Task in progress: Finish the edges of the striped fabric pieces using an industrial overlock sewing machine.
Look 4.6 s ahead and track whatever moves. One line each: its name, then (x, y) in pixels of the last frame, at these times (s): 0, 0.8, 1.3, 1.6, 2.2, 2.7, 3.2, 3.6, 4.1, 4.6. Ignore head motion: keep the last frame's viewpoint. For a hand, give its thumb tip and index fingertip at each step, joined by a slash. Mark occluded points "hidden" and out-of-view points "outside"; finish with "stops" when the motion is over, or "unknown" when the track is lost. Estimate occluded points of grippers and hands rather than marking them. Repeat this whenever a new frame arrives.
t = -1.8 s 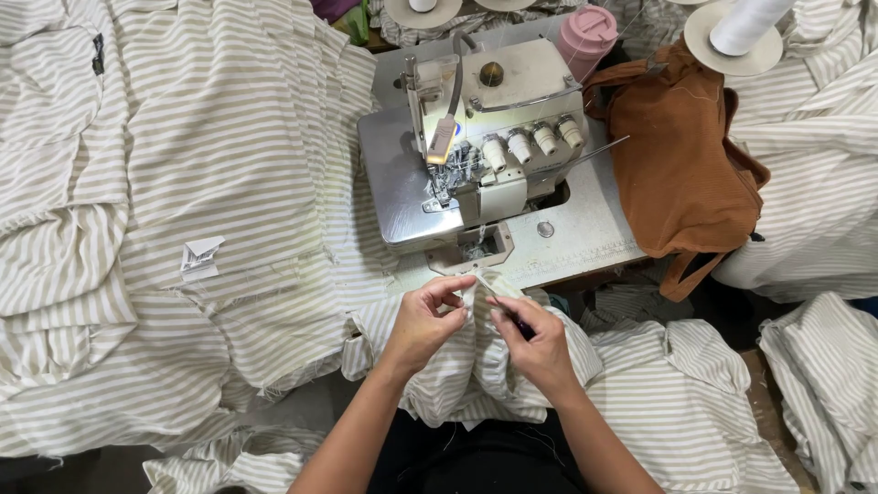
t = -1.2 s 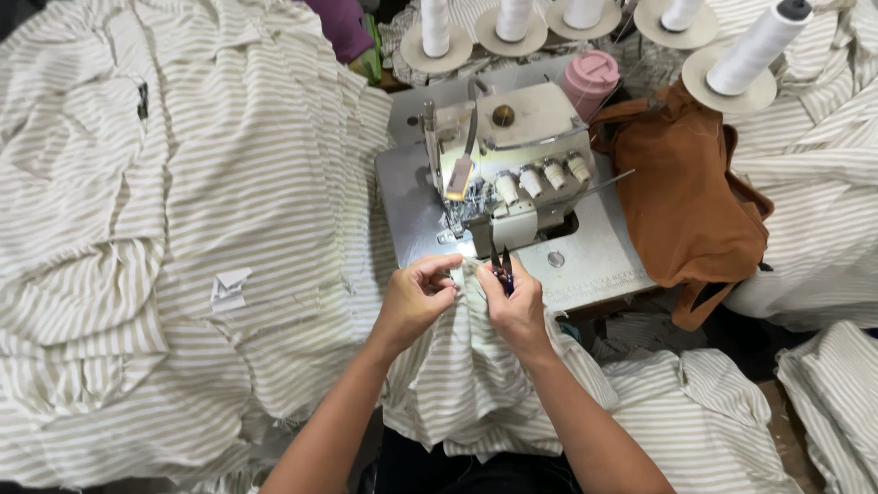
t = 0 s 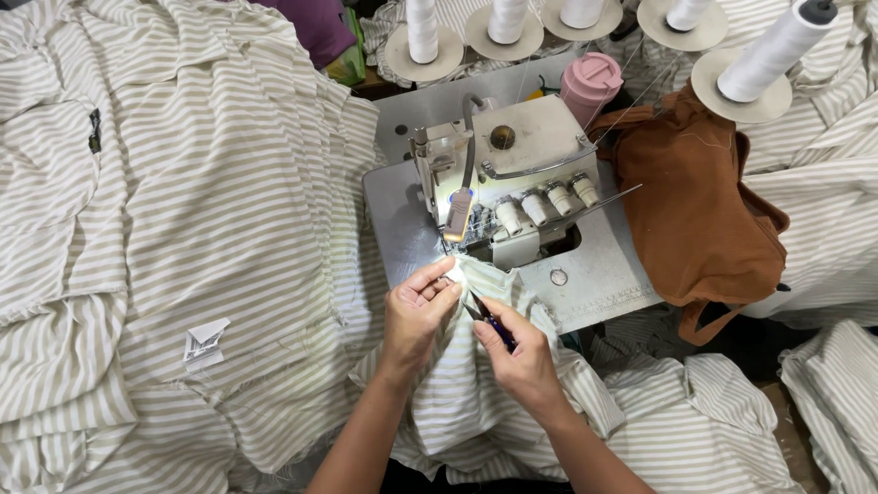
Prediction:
beige and white striped garment: (464, 377) (467, 384) (469, 383) (467, 386) (469, 383) (468, 385) (475, 376) (471, 372) (447, 376) (448, 400)
blue-handled thread snips: (491, 321) (493, 315) (510, 318) (491, 305) (485, 299) (484, 298) (531, 263) (514, 291) (492, 324) (484, 325)
left hand: (460, 287)/(454, 260) (463, 298)/(463, 270) (461, 301)/(458, 266) (461, 303)/(463, 269) (456, 301)/(462, 266) (456, 299)/(467, 270) (451, 309)/(457, 270) (438, 305)/(438, 264) (409, 293)/(419, 287) (417, 325)/(394, 301)
right hand: (479, 326)/(480, 298) (480, 313)/(481, 298) (479, 306)/(478, 303) (470, 298)/(472, 305) (467, 297)/(470, 305) (468, 298)/(470, 305) (499, 276)/(512, 284) (476, 284)/(471, 264) (457, 310)/(451, 314) (437, 359)/(426, 353)

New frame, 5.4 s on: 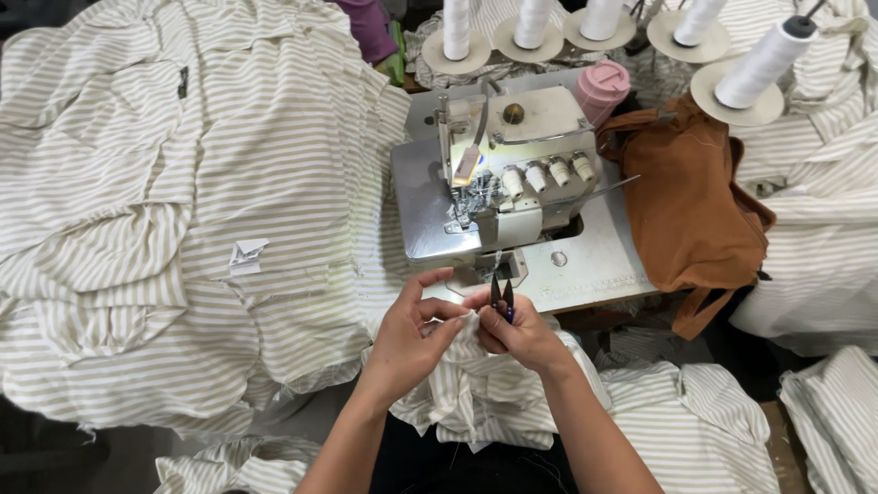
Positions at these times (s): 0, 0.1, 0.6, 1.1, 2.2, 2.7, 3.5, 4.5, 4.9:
beige and white striped garment: (477, 381) (476, 384) (478, 378) (473, 374) (476, 376) (472, 380) (473, 388) (458, 378) (455, 380)
blue-handled thread snips: (503, 299) (505, 296) (517, 292) (490, 313) (488, 313) (485, 312) (476, 313) stops
left hand: (458, 324)/(448, 266) (457, 322)/(446, 267) (466, 304)/(467, 306) (452, 289)/(454, 293) (456, 291)/(449, 292) (455, 290)/(448, 295) (460, 294)/(454, 299) (452, 294)/(446, 300) (456, 294)/(446, 298)
right hand: (482, 308)/(465, 307) (477, 305)/(466, 308) (488, 298)/(481, 290) (474, 313)/(472, 300) stops

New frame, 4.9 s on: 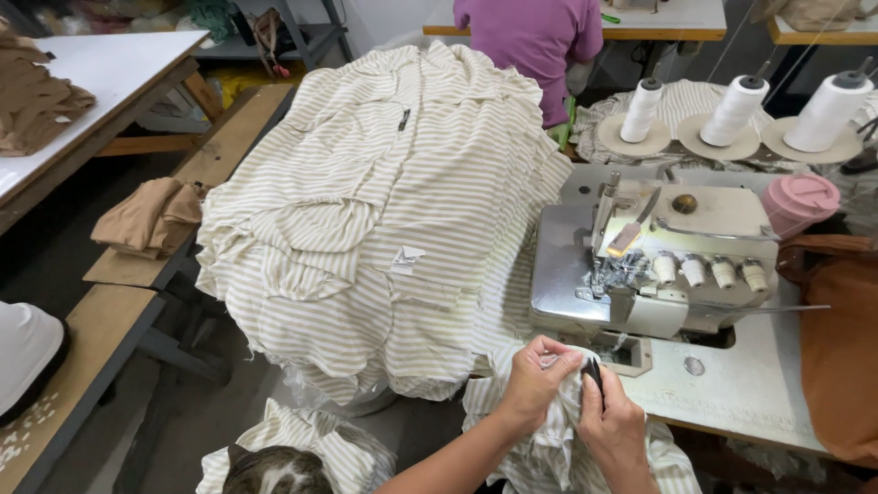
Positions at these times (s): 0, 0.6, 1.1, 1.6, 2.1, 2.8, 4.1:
beige and white striped garment: (556, 439) (576, 459) (573, 455) (574, 456) (569, 456) (573, 455) (578, 459)
blue-handled thread snips: (594, 376) (605, 396) (601, 392) (601, 392) (596, 387) (598, 407) (604, 414)
small white garment label: (549, 361) hidden hidden hidden hidden hidden (567, 372)
left hand: (582, 355)/(570, 356) (572, 353)/(578, 339) (576, 355)/(578, 343) (570, 353)/(574, 344) (575, 353)/(579, 348) (591, 364)/(592, 361) (593, 364)/(598, 363)
right hand: (589, 383)/(589, 370) (591, 393)/(583, 383) (588, 386)/(581, 378) (588, 386)/(580, 380) (588, 384)/(579, 385) (597, 368)/(588, 382) (592, 374)/(591, 390)

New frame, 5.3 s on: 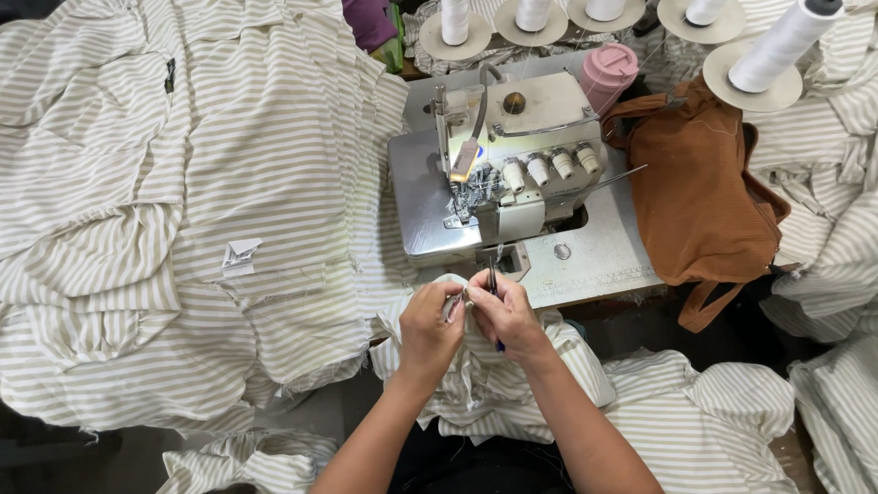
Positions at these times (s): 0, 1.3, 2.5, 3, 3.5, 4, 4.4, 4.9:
beige and white striped garment: (477, 381) (477, 383) (483, 383) (478, 375) (476, 372) (470, 370) (487, 366) (497, 371)
blue-handled thread snips: (495, 302) (513, 314) (530, 301) (476, 315) (498, 286) (490, 312) (554, 286) (559, 319)
small white garment label: (450, 306) (426, 302) (440, 305) hidden hidden hidden hidden hidden
left hand: (459, 297)/(461, 291) (440, 290)/(452, 300) (466, 297)/(467, 300) (433, 277)/(435, 280) (420, 283)/(434, 284) (383, 312)/(402, 301) (456, 335)/(467, 318) (482, 313)/(480, 315)
right hand: (472, 285)/(469, 296) (487, 310)/(486, 313) (519, 264)/(514, 270) (462, 313)/(455, 283) (472, 281)/(476, 266) (467, 303)/(472, 315) (532, 278)/(532, 285) (529, 311)/(536, 305)

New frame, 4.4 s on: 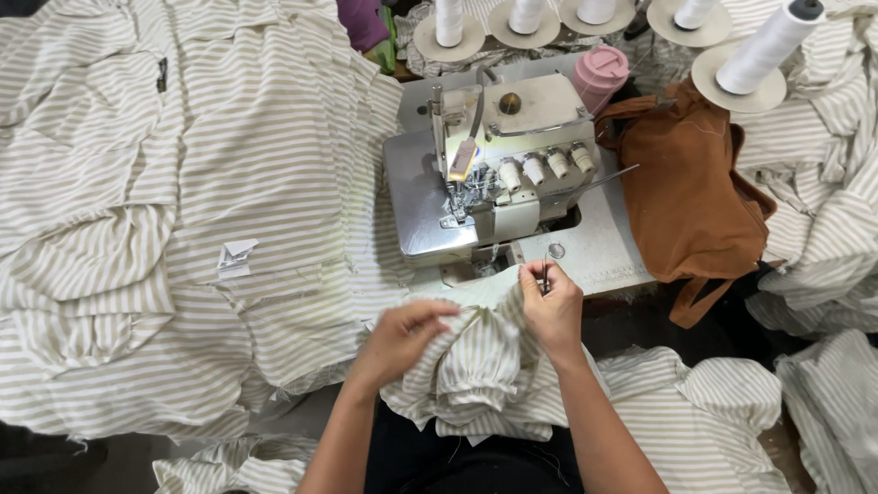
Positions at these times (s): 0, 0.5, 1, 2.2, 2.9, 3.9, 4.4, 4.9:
blue-handled thread snips: (545, 279) (551, 310) (536, 306) (541, 306) (556, 313) (497, 275) (551, 261) (579, 269)
small white garment label: hidden hidden hidden hidden hidden (489, 398) (482, 384) (476, 372)
left hand: (449, 327)/(460, 311) (475, 307)/(473, 309) (466, 308)/(459, 313) (442, 300)/(440, 292) (491, 412)/(483, 351) (493, 390)/(504, 389) (512, 418)/(508, 409) (451, 376)/(471, 361)
right hand: (523, 271)/(523, 278) (521, 304)/(528, 298) (507, 305)/(514, 316) (542, 312)/(520, 299) (526, 312)/(522, 304) (490, 292)/(491, 265) (546, 267)/(557, 246) (493, 330)/(492, 322)

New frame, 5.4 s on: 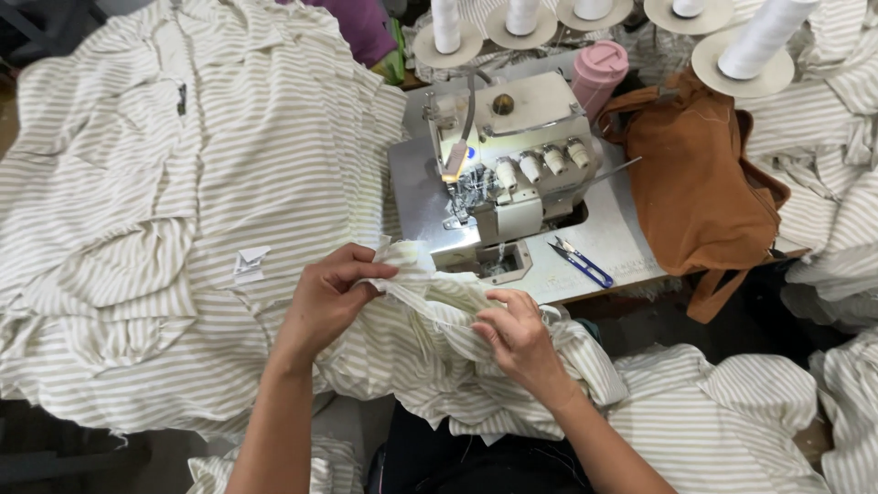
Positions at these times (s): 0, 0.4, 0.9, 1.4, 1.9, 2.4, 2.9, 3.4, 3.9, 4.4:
beige and white striped garment: (460, 350) (435, 348) (464, 345) (471, 344) (466, 339) (476, 333) (474, 336) (470, 339) stops
small white garment label: hidden hidden hidden hidden hidden (663, 202) (512, 243) (477, 266) (432, 272) hidden
left hand: (379, 287)/(395, 269) (362, 272)/(370, 260) (397, 244)/(396, 242) (408, 235)/(404, 236) (420, 239)/(413, 238) (404, 243)/(397, 239) (404, 252)/(398, 245) (392, 262)/(385, 241) (373, 269)/(385, 263) (375, 248)/(389, 239)
right hand: (475, 325)/(478, 320) (432, 319)/(443, 310) (500, 302)/(503, 314) (502, 304)/(510, 314) (438, 273)/(440, 249) (678, 203)/(680, 206) (494, 262)/(500, 252) (469, 277)/(470, 259) (437, 281)/(438, 258) (454, 317)/(459, 292)

